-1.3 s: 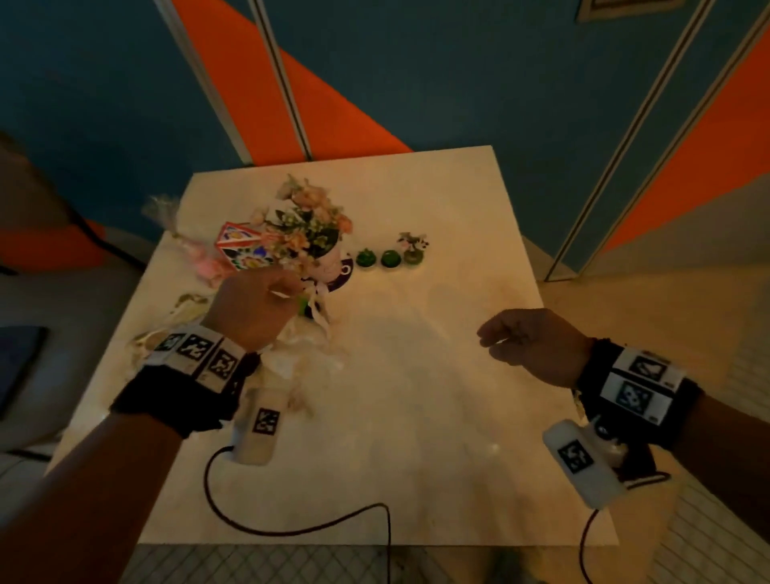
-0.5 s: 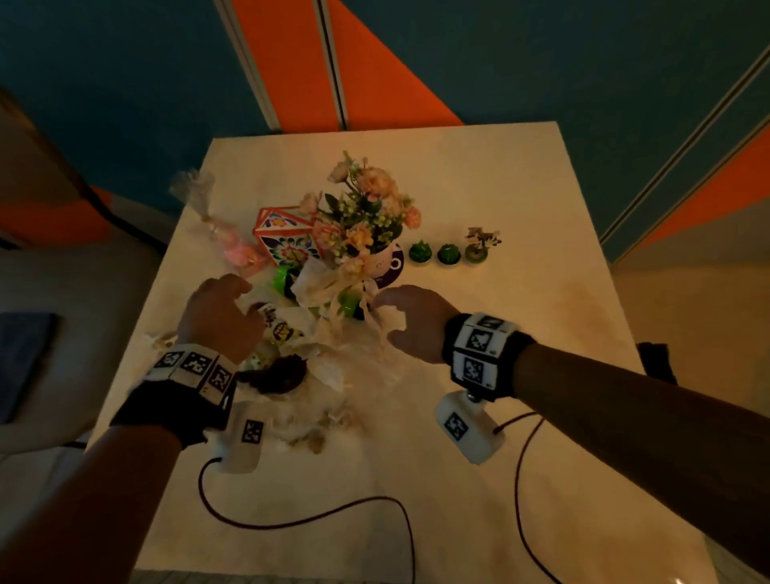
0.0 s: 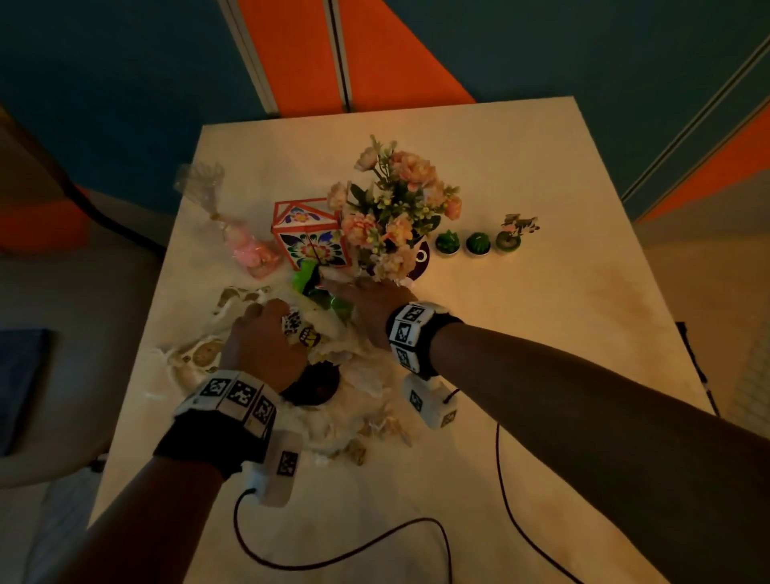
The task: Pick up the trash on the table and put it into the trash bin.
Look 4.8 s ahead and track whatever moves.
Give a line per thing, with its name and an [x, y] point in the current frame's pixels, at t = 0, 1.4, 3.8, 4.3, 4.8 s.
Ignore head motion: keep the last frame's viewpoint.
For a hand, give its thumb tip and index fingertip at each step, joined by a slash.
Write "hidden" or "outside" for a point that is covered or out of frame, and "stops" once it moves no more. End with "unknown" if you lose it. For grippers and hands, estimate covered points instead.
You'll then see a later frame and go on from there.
green snack wrapper: [322, 290] [552, 235] [668, 359] outside hidden
yellow snack wrapper: [300, 331] [328, 284] hidden [769, 358] hidden
left hand: [301, 345]/[286, 312] [333, 282]/[340, 276] [691, 366]/[655, 354] outside [610, 377]/[615, 354]
right hand: [369, 319]/[324, 280] [567, 307]/[571, 264] [699, 394]/[685, 372] outside outside/[747, 411]

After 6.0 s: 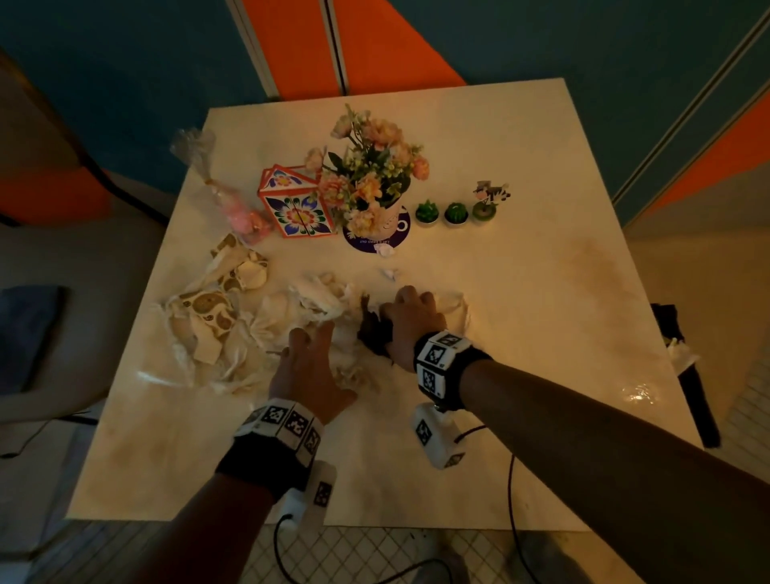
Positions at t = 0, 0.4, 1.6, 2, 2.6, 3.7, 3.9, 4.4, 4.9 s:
dark brown crumpled scrap: [374, 330] [409, 321] [532, 269] [565, 261] [739, 276] hidden hidden hidden hidden
white tissue strip: [452, 311] hidden [485, 302] [519, 297] [640, 305] [699, 354] [681, 357] [681, 357] hidden
crumpled white tissue wad: [319, 307] [348, 330] [386, 342] [357, 335] [423, 230] [653, 334] [633, 335] [635, 334] hidden
left hand: [358, 392]/[329, 322] [360, 381]/[356, 283] [371, 344]/[394, 310] [367, 343]/[377, 330] [445, 213]/[494, 202] [670, 343]/[645, 342] [653, 359]/[622, 342] [650, 358]/[628, 355] outside
right hand: [377, 337]/[382, 327] [433, 329]/[433, 319] [550, 284]/[562, 270] [573, 276]/[590, 265] [749, 293]/outside [692, 390]/[702, 389] [670, 385]/[666, 396] [668, 390]/[663, 389] [765, 366]/[765, 363]

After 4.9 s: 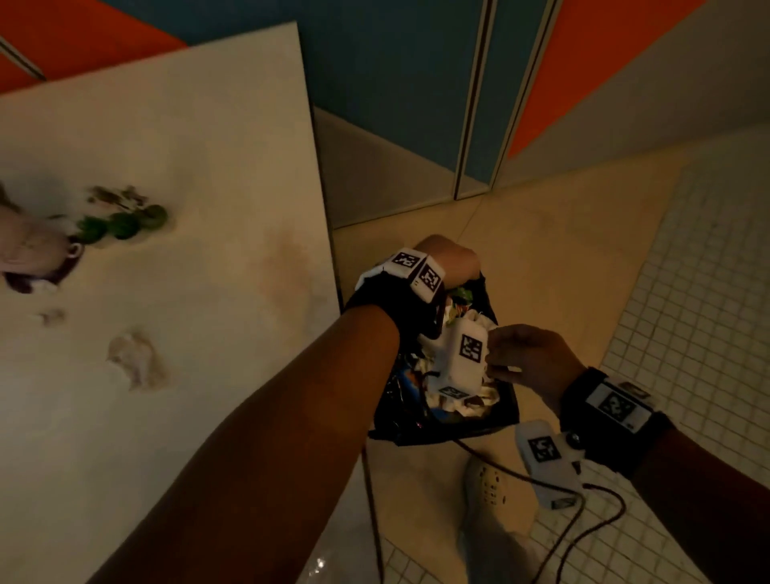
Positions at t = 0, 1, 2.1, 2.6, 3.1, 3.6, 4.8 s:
left hand: [477, 268]/[473, 272] outside outside outside outside outside outside
right hand: [492, 350]/[487, 348] [64, 392]/[88, 356] [14, 333]/outside outside outside/[9, 297] outside outside

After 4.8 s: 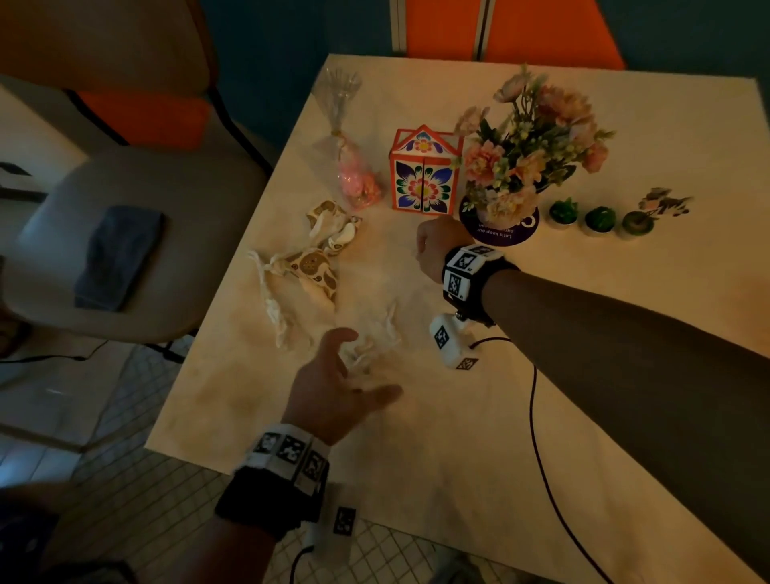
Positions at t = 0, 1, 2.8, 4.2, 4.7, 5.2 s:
torn white tissue pieces: [365, 346] [368, 352] outside hidden hidden hidden
small white tissue scrap: hidden [403, 337] outside outside hidden hidden
left hand: [401, 386]/[361, 339] [374, 352]/[365, 343] outside outside outside [363, 317]/[362, 312]
right hand: [421, 248]/[422, 247] [408, 340]/[409, 344] outside outside outside [602, 350]/[589, 343]

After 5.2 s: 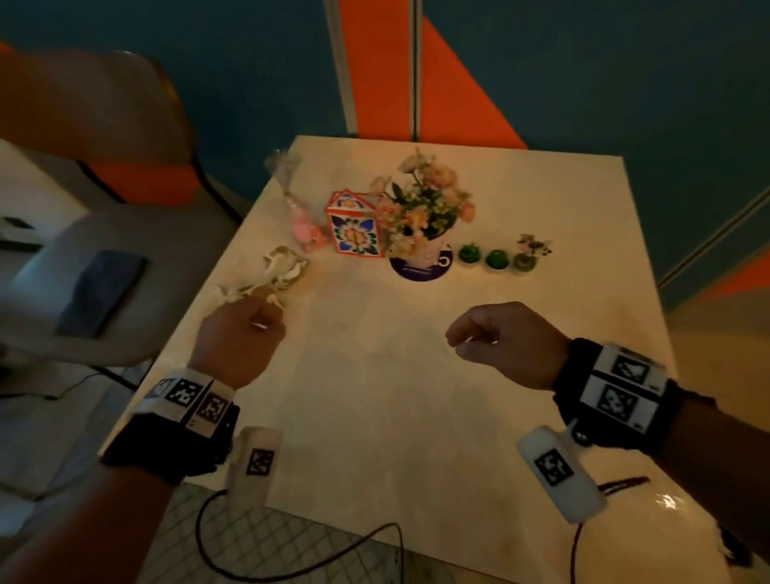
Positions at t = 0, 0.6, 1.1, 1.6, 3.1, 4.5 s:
giraffe-print crumpled paper: [247, 293] [247, 293] [271, 301] [277, 306] [294, 330] [411, 346]
smaller giraffe-print paper: [284, 266] [284, 266] [284, 266] [283, 265] [415, 309] [678, 399]
left hand: [282, 326]/[282, 323] [272, 301]/[215, 281] [280, 325]/[253, 304] [273, 324]/[266, 318] [282, 298]/[269, 314] [416, 308]/[416, 321]
right hand: [455, 347]/[448, 342] [340, 327]/[340, 298] [336, 336]/[323, 303] [303, 276]/[291, 266] [401, 318]/[398, 312] [678, 394]/[683, 390]

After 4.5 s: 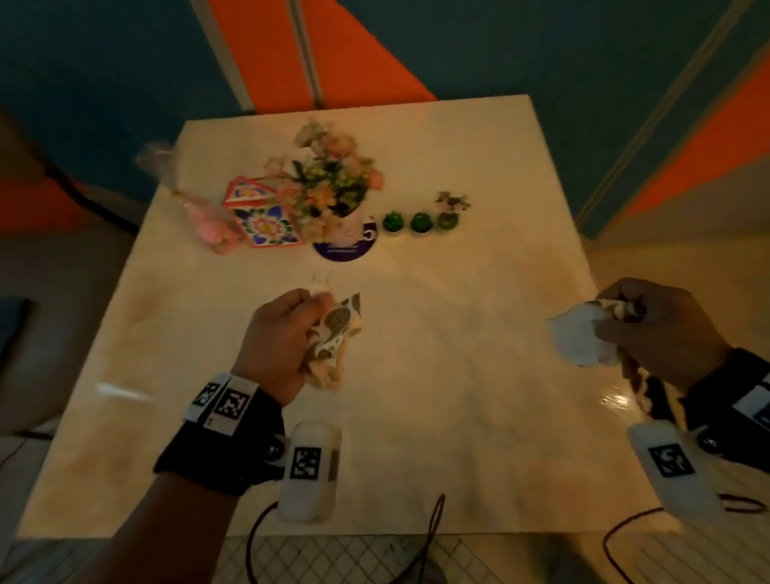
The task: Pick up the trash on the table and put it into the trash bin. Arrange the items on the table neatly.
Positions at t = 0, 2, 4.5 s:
giraffe-print crumpled paper: [333, 337] [622, 354] hidden
smaller giraffe-print paper: [596, 328] [638, 401] hidden
left hand: [330, 296]/[330, 311] [645, 387]/[609, 356] unknown
right hand: [594, 323]/[597, 320] [657, 407]/[630, 384] unknown

